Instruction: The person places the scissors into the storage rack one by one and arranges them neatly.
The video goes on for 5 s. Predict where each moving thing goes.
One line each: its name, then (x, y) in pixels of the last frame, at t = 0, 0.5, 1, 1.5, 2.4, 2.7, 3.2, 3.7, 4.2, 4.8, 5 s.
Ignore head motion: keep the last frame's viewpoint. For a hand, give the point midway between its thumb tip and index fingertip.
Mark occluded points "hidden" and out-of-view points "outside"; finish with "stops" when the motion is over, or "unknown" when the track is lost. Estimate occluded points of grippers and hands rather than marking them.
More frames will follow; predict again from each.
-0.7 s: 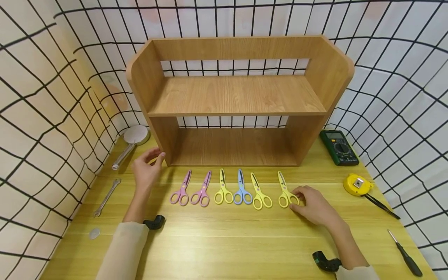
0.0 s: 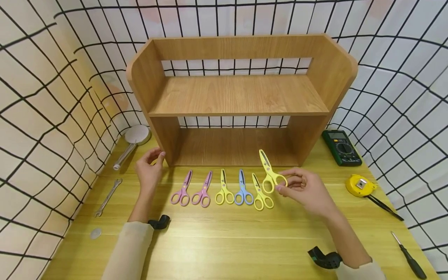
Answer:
yellow craft scissors: (270, 173) (220, 105) (180, 94) (176, 97) stops
yellow craft scissors: (260, 194) (260, 194) (260, 194) (260, 194) (260, 194) (260, 194) (262, 194) (263, 193) (250, 154) (214, 94) (206, 93)
right hand: (280, 181) (229, 114) (186, 96) (183, 103) (251, 171) (261, 189) (265, 201) (271, 200) (260, 164) (219, 100) (211, 97)

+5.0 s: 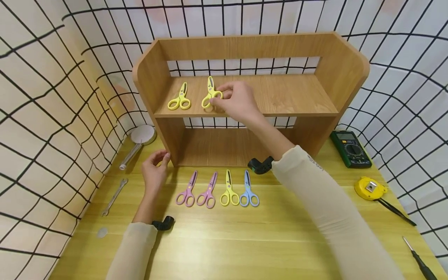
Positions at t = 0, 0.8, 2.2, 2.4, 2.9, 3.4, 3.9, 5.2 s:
blue craft scissors: (249, 191) (249, 191) (249, 191) (249, 191) (254, 188) (254, 153) (232, 93) (226, 96)
right hand: (217, 97) (219, 106) (254, 200) (255, 200) (262, 196) (264, 163) (239, 102) (252, 131)

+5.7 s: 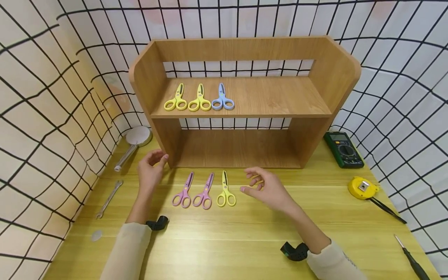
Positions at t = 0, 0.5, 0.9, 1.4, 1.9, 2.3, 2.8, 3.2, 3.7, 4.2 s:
yellow craft scissors: (225, 190) (225, 190) (226, 190) (228, 190) (244, 151) (253, 100) (246, 96) stops
right hand: (245, 180) (232, 200) (231, 200) (235, 195) (254, 163) (260, 108) (252, 99) (253, 103) (256, 134) (228, 184)

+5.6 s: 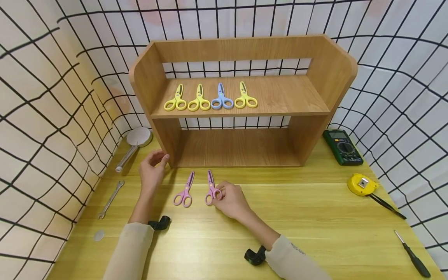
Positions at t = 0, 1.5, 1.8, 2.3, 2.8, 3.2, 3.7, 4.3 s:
pink craft scissors: (212, 189) (268, 94) stops
right hand: (217, 195) (275, 97) (274, 101) (276, 103) (240, 160) (208, 187) (190, 200) (192, 200)

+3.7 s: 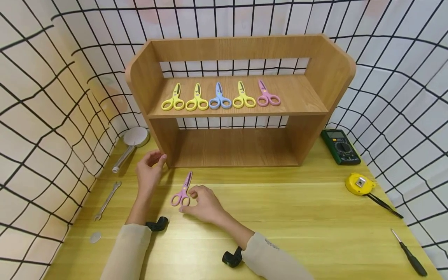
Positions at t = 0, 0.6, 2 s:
pink craft scissors: (183, 191) (185, 190) (278, 105)
right hand: (188, 200) (190, 201) (291, 115)

